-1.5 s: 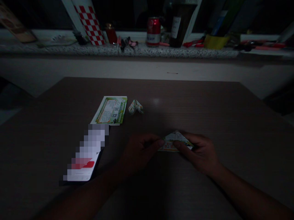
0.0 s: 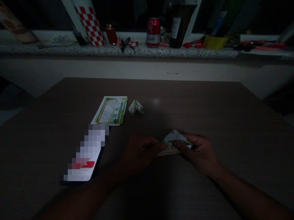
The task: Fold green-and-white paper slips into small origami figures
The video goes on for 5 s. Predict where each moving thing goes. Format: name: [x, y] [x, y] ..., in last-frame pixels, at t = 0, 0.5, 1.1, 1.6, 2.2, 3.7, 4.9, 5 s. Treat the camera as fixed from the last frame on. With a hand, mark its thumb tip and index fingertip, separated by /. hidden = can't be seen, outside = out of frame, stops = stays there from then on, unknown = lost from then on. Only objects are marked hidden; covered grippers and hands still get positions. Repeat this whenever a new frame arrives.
green-and-white folded paper slip: [174, 143] [174, 142] [175, 140] [175, 140] [171, 146] hidden [175, 151] [175, 151]
left hand: [165, 144]/[161, 155] [166, 142]/[162, 151] [162, 142]/[161, 144] [163, 142]/[163, 146] [163, 149]/[164, 150] [167, 156]/[165, 158] [169, 155]/[170, 151] [169, 153]/[169, 153]
right hand: [173, 143]/[171, 145] [175, 142]/[171, 144] [175, 140]/[171, 141] [175, 140]/[172, 141] [175, 151]/[174, 147] [173, 159]/[175, 161] [178, 152]/[179, 155] [178, 153]/[178, 154]

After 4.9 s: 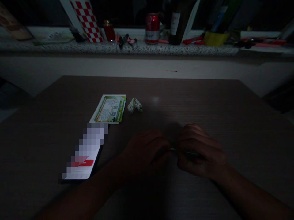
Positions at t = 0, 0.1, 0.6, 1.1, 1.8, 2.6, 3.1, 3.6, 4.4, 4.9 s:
green-and-white folded paper slip: [174, 149] [174, 148] [175, 147] [176, 146] [175, 143] [176, 140] [174, 137] [169, 139] [167, 140] [164, 143]
left hand: [168, 153]/[169, 149] [168, 151]/[168, 151] [167, 153]/[170, 155] [163, 149]/[165, 150] [157, 143]/[158, 144] [160, 141]/[159, 148] [158, 140]/[158, 146] [163, 144]/[164, 136] [158, 142]/[161, 139] [168, 152]/[170, 153]
right hand: [177, 150]/[178, 152] [177, 150]/[177, 152] [174, 153]/[176, 154] [184, 146]/[186, 150] [188, 146]/[188, 143] [183, 142]/[185, 131] [183, 141]/[186, 131] [180, 142]/[179, 141] [180, 147]/[177, 147] [175, 151]/[173, 156]

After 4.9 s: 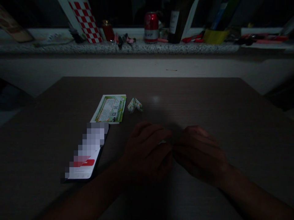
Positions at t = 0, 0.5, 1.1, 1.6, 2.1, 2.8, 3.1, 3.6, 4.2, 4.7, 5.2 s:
left hand: [169, 151]/[170, 152] [170, 149]/[169, 151] [159, 141]/[159, 143] [153, 135]/[153, 127] [160, 143]/[163, 135] [160, 151]/[162, 137] [153, 149]/[156, 147] [154, 150]/[156, 149] [157, 147]/[157, 149] [157, 143]/[156, 144] [158, 143]/[155, 144]
right hand: [175, 150]/[173, 155] [178, 151]/[175, 158] [180, 151]/[179, 153] [184, 140]/[186, 142] [181, 142]/[182, 141] [175, 146]/[171, 145] [173, 150]/[170, 151] [173, 151]/[169, 153] [169, 147]/[165, 145] [169, 143]/[163, 137] [167, 144]/[161, 136]

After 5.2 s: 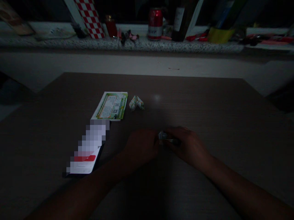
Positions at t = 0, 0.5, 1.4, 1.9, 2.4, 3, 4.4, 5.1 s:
green-and-white folded paper slip: [163, 137] [163, 137] [165, 138] [163, 139] [162, 139] [166, 137] [173, 142] [174, 146]
left hand: [158, 140]/[156, 142] [158, 141]/[156, 143] [164, 142]/[158, 138] [152, 142]/[151, 138] [149, 143]/[150, 144] [163, 141]/[163, 138] [164, 144]/[165, 144] [170, 149]/[168, 152]
right hand: [167, 142]/[162, 134] [166, 142]/[162, 133] [173, 141]/[165, 130] [176, 141]/[170, 130] [175, 142]/[170, 138] [171, 139]/[172, 136] [182, 145]/[180, 144] [174, 153]/[175, 153]

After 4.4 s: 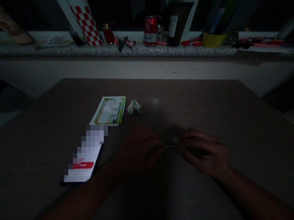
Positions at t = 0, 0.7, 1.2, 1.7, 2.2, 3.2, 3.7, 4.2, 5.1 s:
green-and-white folded paper slip: [171, 147] [172, 151] [172, 154] [175, 151] [174, 158] [173, 160] [186, 154] [180, 152] [179, 166]
left hand: [162, 148]/[163, 148] [168, 154]/[166, 157] [168, 154]/[168, 157] [163, 153]/[163, 155] [168, 157]/[167, 159] [168, 160]/[167, 162] [152, 149]/[152, 151] [163, 152]/[165, 152] [168, 154]/[168, 155]
right hand: [180, 149]/[178, 149] [172, 157]/[173, 158] [176, 156]/[177, 159] [187, 152]/[187, 157] [177, 159]/[175, 158] [174, 164]/[177, 166] [189, 155]/[190, 159] [179, 154]/[177, 154] [172, 156]/[172, 162]

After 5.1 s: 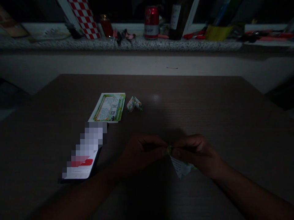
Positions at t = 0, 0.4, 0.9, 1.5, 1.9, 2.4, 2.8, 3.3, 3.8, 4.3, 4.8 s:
green-and-white folded paper slip: [180, 164] [176, 162] [170, 162] [169, 163] [170, 167] [169, 165] [171, 166] [171, 165] [169, 164] [173, 163] [170, 164]
left hand: [168, 152]/[169, 153] [164, 152]/[167, 153] [162, 151]/[164, 153] [162, 155]/[165, 157] [162, 157]/[164, 159] [165, 157]/[165, 157] [165, 158]/[164, 156] [164, 157]/[167, 156] [165, 158]/[166, 156] [166, 151]/[167, 154] [165, 155]/[166, 155]
right hand: [173, 154]/[173, 160] [169, 152]/[170, 158] [170, 155]/[169, 162] [170, 156]/[171, 163] [169, 159]/[172, 168] [169, 157]/[170, 164] [169, 156]/[170, 164] [171, 156]/[171, 163] [170, 155]/[169, 160] [171, 153]/[172, 160] [170, 156]/[170, 162]

